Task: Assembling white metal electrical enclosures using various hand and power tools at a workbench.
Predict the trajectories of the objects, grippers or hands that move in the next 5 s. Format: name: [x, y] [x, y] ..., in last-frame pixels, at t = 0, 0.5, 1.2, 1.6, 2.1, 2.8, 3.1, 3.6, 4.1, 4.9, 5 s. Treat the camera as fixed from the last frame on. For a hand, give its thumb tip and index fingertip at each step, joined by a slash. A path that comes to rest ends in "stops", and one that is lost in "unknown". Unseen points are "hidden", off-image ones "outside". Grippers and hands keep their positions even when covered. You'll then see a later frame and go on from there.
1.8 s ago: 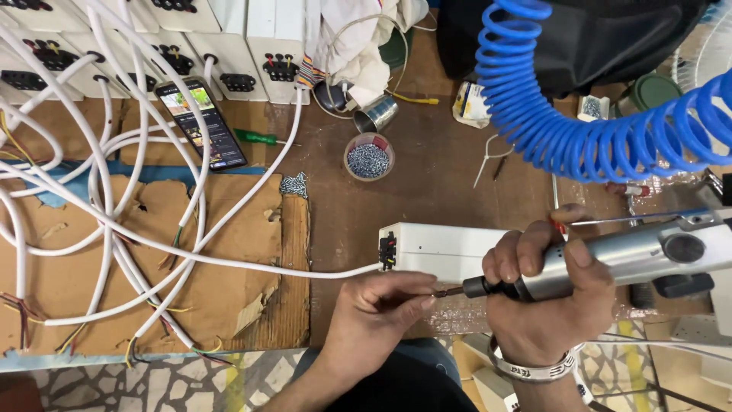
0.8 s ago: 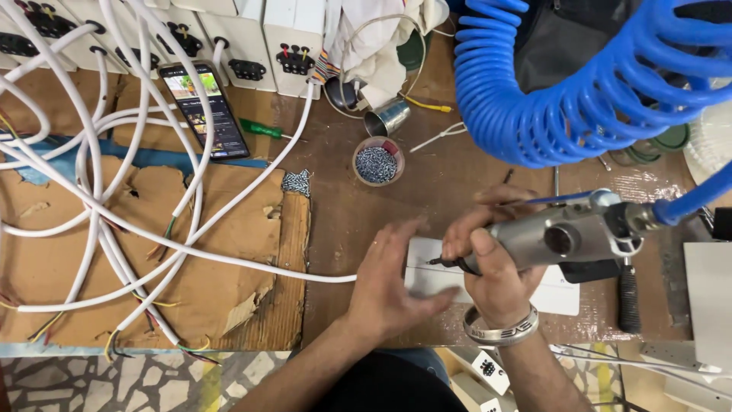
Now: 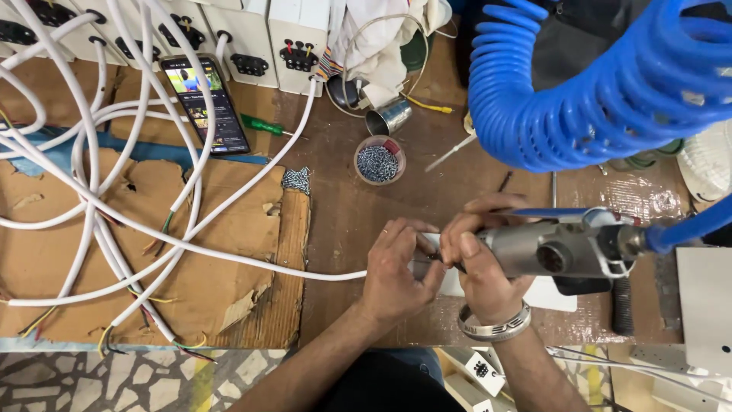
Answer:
silver pneumatic screwdriver: [532, 248] [534, 245] [482, 226] [487, 221] [487, 224] [462, 230] [538, 228] [700, 241] [676, 243] [649, 235] [650, 240]
white metal enclosure with cable: [460, 275] [459, 274] [463, 275] [461, 275] [460, 277] [500, 274] [527, 275] [478, 277] [492, 279] stops
left hand: [439, 261]/[424, 252] [441, 260]/[425, 248] [441, 257]/[431, 237] [443, 257]/[431, 239] [443, 259]/[432, 241] [448, 261]/[442, 210] [456, 252]/[450, 229] [563, 296]/[560, 273] [573, 300]/[571, 282] [562, 292]/[557, 283] [564, 291]/[562, 281]
right hand: [463, 237]/[477, 209] [461, 234]/[473, 214] [424, 236]/[433, 211] [431, 238]/[434, 210] [433, 239]/[440, 209] [414, 247]/[421, 213] [481, 229]/[496, 197] [645, 245]/[659, 213] [617, 260]/[611, 230] [598, 255]/[599, 225] [601, 262]/[601, 231]

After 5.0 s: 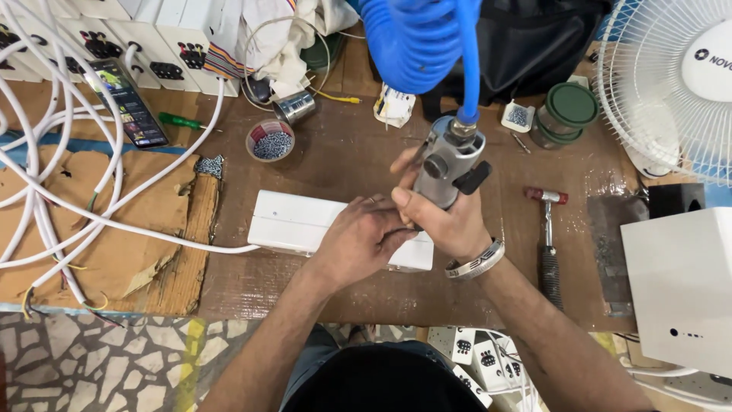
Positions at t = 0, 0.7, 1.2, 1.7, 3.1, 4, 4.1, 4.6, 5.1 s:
silver pneumatic screwdriver: [444, 167] [445, 189] [448, 178] [443, 179] [504, 233] [500, 242] stops
white metal enclosure with cable: [340, 230] [343, 231] [342, 229] [343, 228] [343, 231] [351, 290] [352, 267] [356, 237] [348, 241]
left hand: [410, 238]/[410, 229] [406, 236]/[409, 222] [406, 235]/[412, 226] [407, 234]/[411, 224] [404, 218]/[393, 214] [285, 294]/[280, 262] [284, 287]/[272, 240] [286, 242]/[256, 194] [262, 202]/[284, 209]
right hand: [399, 192]/[404, 165] [403, 220]/[403, 199] [405, 211]/[405, 182] [403, 210]/[403, 183] [489, 249]/[520, 234] [403, 298]/[406, 279] [398, 294]/[413, 253] [470, 233]/[441, 218] [470, 227]/[432, 226]

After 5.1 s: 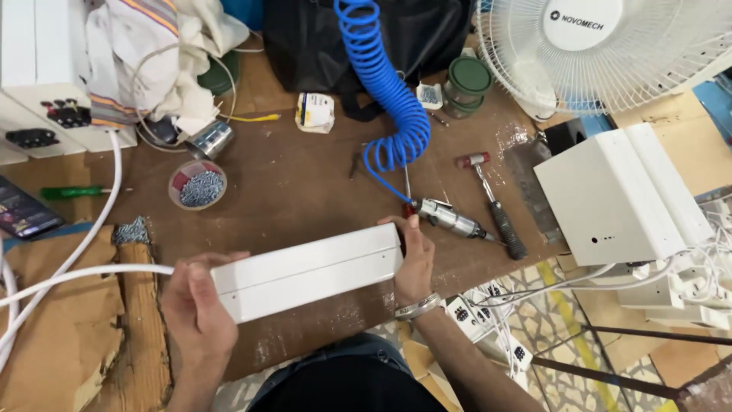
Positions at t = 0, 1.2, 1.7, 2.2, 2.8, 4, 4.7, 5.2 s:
white metal enclosure with cable: [307, 272] [298, 286] [296, 271] [300, 271] [302, 272] [304, 271] [282, 291] [295, 287]
red-tipped mallet with black grip: [494, 204] [144, 369] [204, 374] [233, 351] [212, 354] [232, 347] [218, 337] [477, 298]
left hand: [200, 267]/[227, 263] [137, 402]/[167, 410] outside [199, 398]/[209, 402] [192, 392]/[201, 397] [202, 387]/[209, 397] [219, 387]/[217, 392] [301, 335]/[254, 249]
right hand: [417, 218]/[382, 227] [250, 341]/[247, 255] [234, 321]/[230, 244] [239, 323]/[233, 247] [242, 320]/[235, 248] [243, 321]/[239, 247] [229, 358]/[223, 296] [439, 320]/[418, 331]

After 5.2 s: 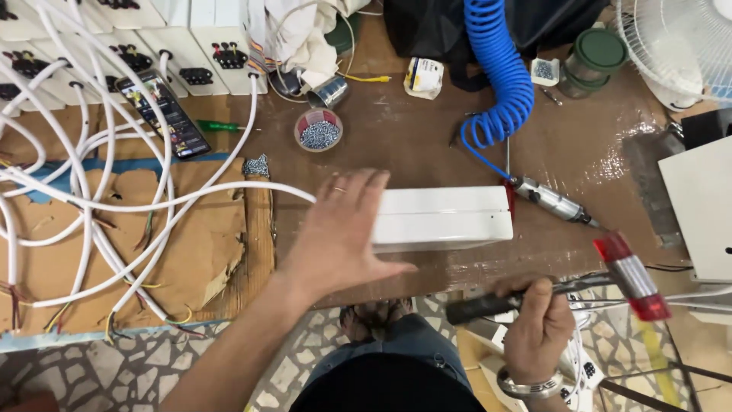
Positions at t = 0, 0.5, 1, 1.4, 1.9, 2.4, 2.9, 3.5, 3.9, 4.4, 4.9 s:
red-tipped mallet with black grip: [560, 288] [514, 315] [506, 312] [494, 282] [501, 279] [497, 280] [536, 292] [550, 239] [557, 243] [525, 308] [542, 264]
left hand: [408, 264]/[377, 178] [416, 246]/[386, 189] [416, 245]/[383, 192] [442, 249]/[412, 189] [474, 236]/[458, 188] [480, 234]/[459, 187] [474, 237]/[459, 186] [470, 240]/[455, 192] [478, 237]/[456, 188] [487, 236]/[461, 183] [447, 242]/[412, 181]
right hand: [540, 283]/[513, 292] [498, 297]/[485, 313] [487, 290]/[479, 301] [483, 281]/[475, 297] [497, 275]/[483, 299] [492, 277]/[479, 302] [532, 290]/[511, 310] [540, 247]/[549, 248] [556, 252]/[552, 248] [521, 303]/[527, 302] [530, 304]/[533, 268]

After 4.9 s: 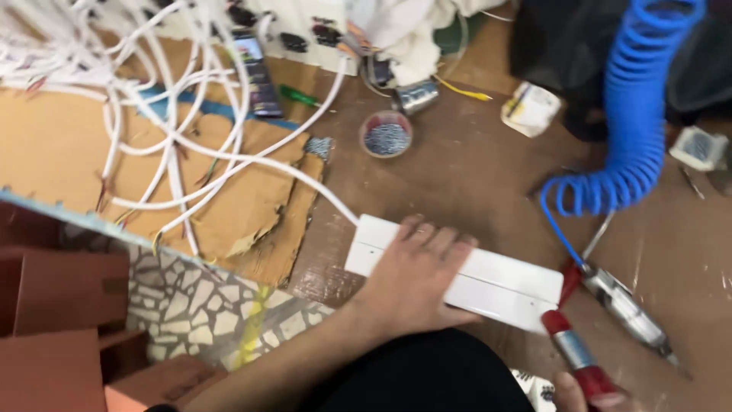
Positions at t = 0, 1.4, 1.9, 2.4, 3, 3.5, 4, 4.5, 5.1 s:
silver pneumatic screwdriver: [626, 311] [626, 311] [626, 311] [626, 311] [626, 311] [626, 311] [688, 370] outside outside
white metal enclosure with cable: [453, 275] [378, 287] [441, 267] [466, 276] [468, 274] [473, 274] [457, 272] stops
red-tipped mallet with black grip: [583, 372] [326, 160] [624, 343] [554, 398] [551, 388] [691, 316] stops
left hand: [476, 322]/[465, 239] [438, 321]/[407, 245] [477, 310]/[450, 240] [508, 324]/[511, 252] [512, 325]/[509, 254] [514, 321]/[516, 250] [432, 156]/[428, 155] [394, 136]/[392, 137] [414, 170]/[417, 162]
right hand: [549, 407]/[570, 373] [334, 189]/[336, 177] [603, 333]/[596, 355] [534, 386]/[542, 375] [532, 386]/[538, 364] [641, 320]/[667, 287] [650, 365]/[635, 338] outside outside

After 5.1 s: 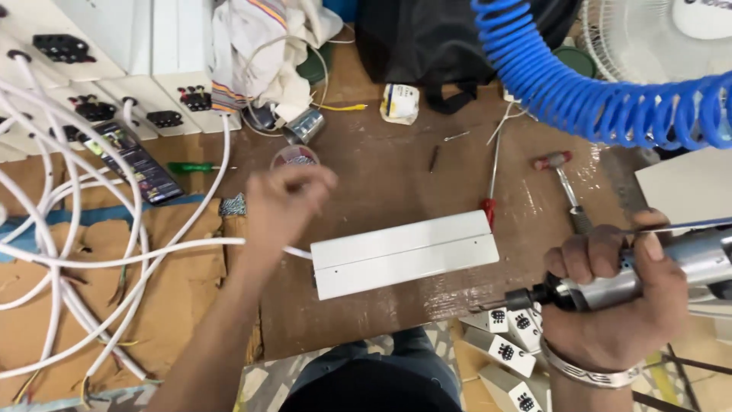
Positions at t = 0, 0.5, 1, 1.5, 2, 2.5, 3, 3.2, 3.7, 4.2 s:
silver pneumatic screwdriver: [640, 275] [639, 278] [628, 273] [631, 276] [637, 276] [627, 276] [590, 265] [582, 271] [576, 259] [566, 263]
white metal enclosure with cable: [404, 254] [404, 254] [404, 254] [404, 254] [404, 254] [383, 261] stops
left hand: [333, 192]/[332, 184] [428, 310]/[436, 304] [426, 303]/[438, 299] [431, 302]/[442, 298] [435, 298]/[445, 296] [458, 277]/[460, 266] [457, 267]/[455, 255] [466, 279]/[454, 230] [464, 282]/[459, 233] [462, 278]/[462, 241]
right hand: [654, 246]/[635, 235] [649, 247]/[627, 236] [633, 249]/[615, 235] [635, 249]/[617, 233] [634, 258]/[619, 231] [591, 249]/[583, 238] [532, 241]/[541, 222] [522, 248]/[534, 223] [514, 236]/[535, 215] [503, 237]/[520, 228]

